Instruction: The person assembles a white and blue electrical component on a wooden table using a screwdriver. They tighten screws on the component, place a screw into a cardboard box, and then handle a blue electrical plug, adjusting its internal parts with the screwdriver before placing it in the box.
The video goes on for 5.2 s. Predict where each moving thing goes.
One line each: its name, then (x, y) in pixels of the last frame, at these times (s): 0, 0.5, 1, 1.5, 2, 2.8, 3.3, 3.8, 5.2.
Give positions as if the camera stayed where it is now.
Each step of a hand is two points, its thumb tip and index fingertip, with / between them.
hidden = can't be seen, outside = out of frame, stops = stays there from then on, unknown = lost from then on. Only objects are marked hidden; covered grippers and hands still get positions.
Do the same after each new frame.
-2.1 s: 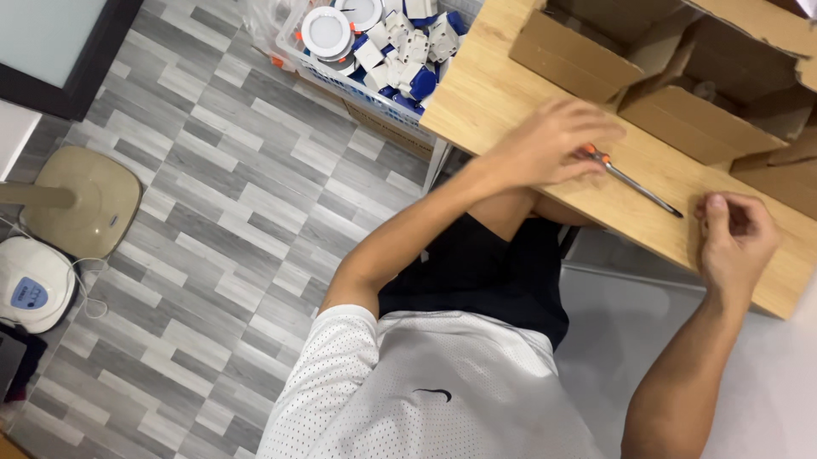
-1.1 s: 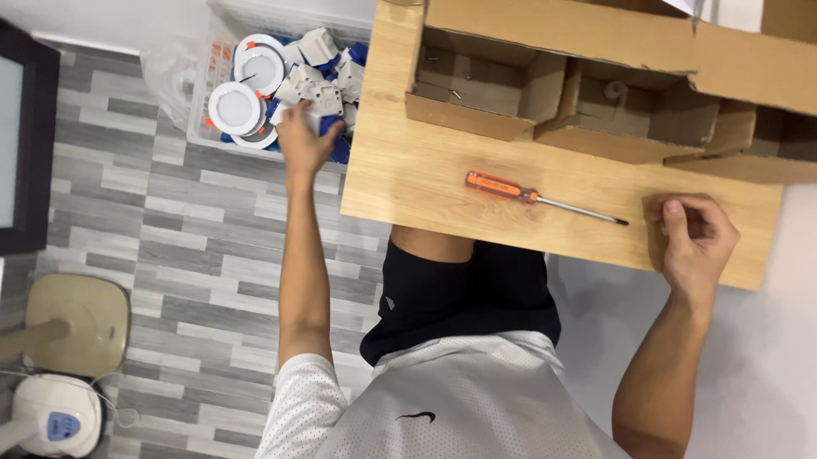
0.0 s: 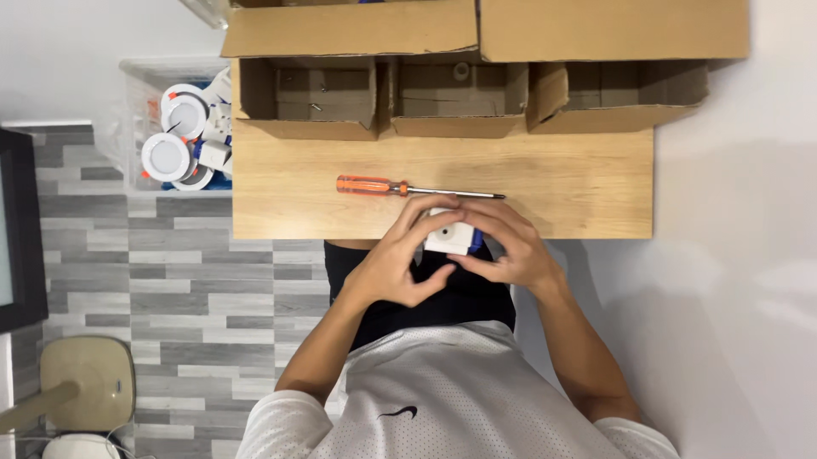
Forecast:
orange-handled screwdriver: (419, 190) (419, 190) (419, 190) (419, 190) (419, 190) (419, 190) (419, 190) (401, 186) (563, 250)
white and blue electrical plug: (453, 236) (441, 234) (440, 228) (441, 223) (443, 228) (444, 227) (444, 226) (440, 217) (426, 197)
small white plastic cap nut: hidden (405, 231) (407, 226) (410, 222) (406, 184) (398, 113) (424, 109) (444, 106) (444, 106)
left hand: (456, 265)/(459, 212) (441, 231)/(440, 219) (435, 234)/(440, 210) (434, 234)/(403, 231) (439, 227)/(447, 210) (385, 112)/(404, 98) (403, 161)/(411, 153) (371, 202)/(377, 184) (442, 217)/(438, 181)
right hand: (451, 252)/(459, 213) (438, 247)/(447, 211) (437, 243)/(446, 209) (440, 241)/(450, 207) (439, 241)/(452, 208) (438, 247)/(452, 210) (437, 249)/(452, 209) (444, 248)/(471, 198) (633, 259)/(629, 253)

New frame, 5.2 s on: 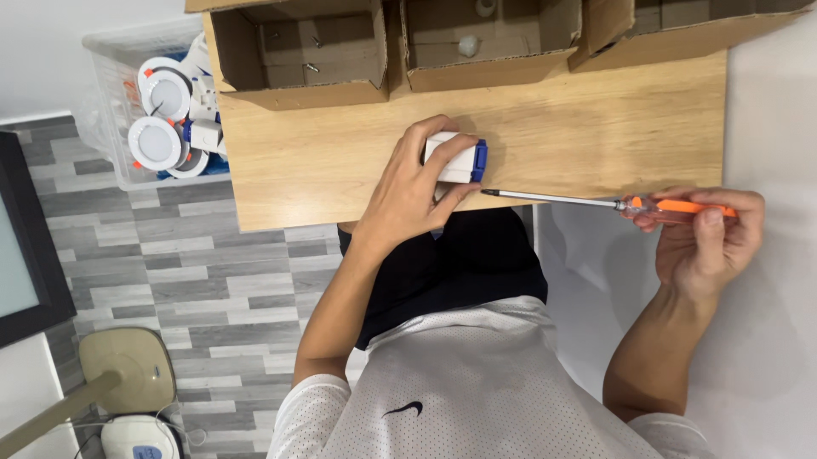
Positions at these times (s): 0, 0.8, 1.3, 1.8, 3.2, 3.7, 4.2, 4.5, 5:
orange-handled screwdriver: (613, 204) (602, 194) (597, 195) (595, 198) (594, 195) (593, 195) (598, 190) (596, 196) (595, 198)
right hand: (710, 210)/(702, 203) (688, 192)/(680, 189) (640, 215)/(658, 199) (648, 195)/(640, 193) (648, 189)/(642, 187) (661, 178)/(637, 180) (653, 216)/(655, 181) (655, 192)/(647, 187) (663, 183)/(639, 189)

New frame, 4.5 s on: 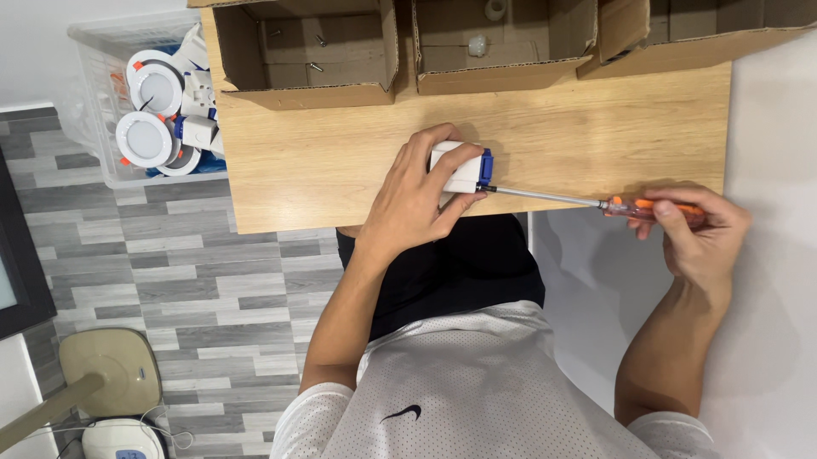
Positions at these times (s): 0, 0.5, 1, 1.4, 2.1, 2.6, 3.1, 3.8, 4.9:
orange-handled screwdriver: (599, 204) (598, 206) (600, 199) (602, 205) (603, 205) (616, 209) (625, 201) (625, 176) (600, 185)
small metal screw: hidden hidden (481, 187) (481, 187) (481, 186) (408, 117) (322, 36) (282, 31) (282, 31)
left hand: (483, 191)/(476, 148) (484, 191)/(477, 148) (477, 191)/(475, 148) (476, 187)/(475, 144) (483, 185)/(476, 144) (480, 192)/(478, 189) (315, 48)/(290, 66) (480, 192)/(478, 148) (466, 184)/(480, 152)
right hand: (658, 202)/(650, 196) (667, 193)/(642, 198) (654, 220)/(659, 192) (653, 215)/(662, 201) (656, 221)/(660, 207) (676, 231)/(684, 215) (685, 234)/(693, 217) (714, 191)/(710, 181) (681, 193)/(677, 185)

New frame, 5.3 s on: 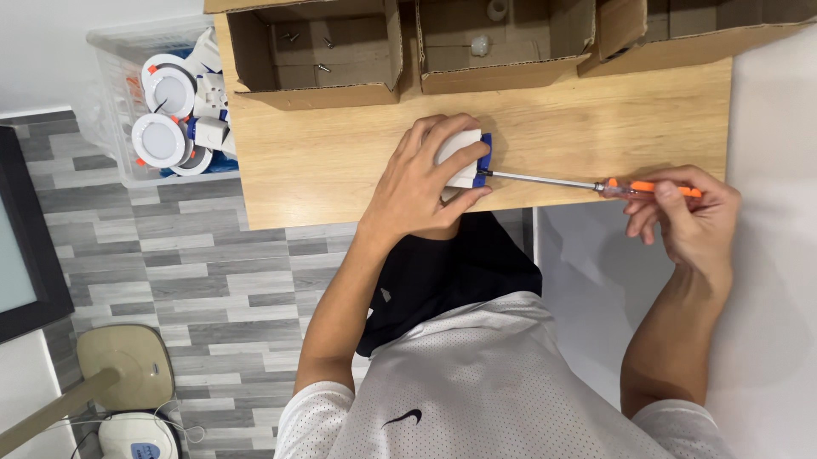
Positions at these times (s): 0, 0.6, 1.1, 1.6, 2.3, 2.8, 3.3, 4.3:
right hand: (661, 183)/(644, 184) (658, 189)/(646, 172) (640, 204)/(655, 179) (643, 202)/(665, 183) (659, 200)/(665, 170) (651, 204)/(672, 178) (651, 199)/(670, 185) (662, 204)/(665, 190)

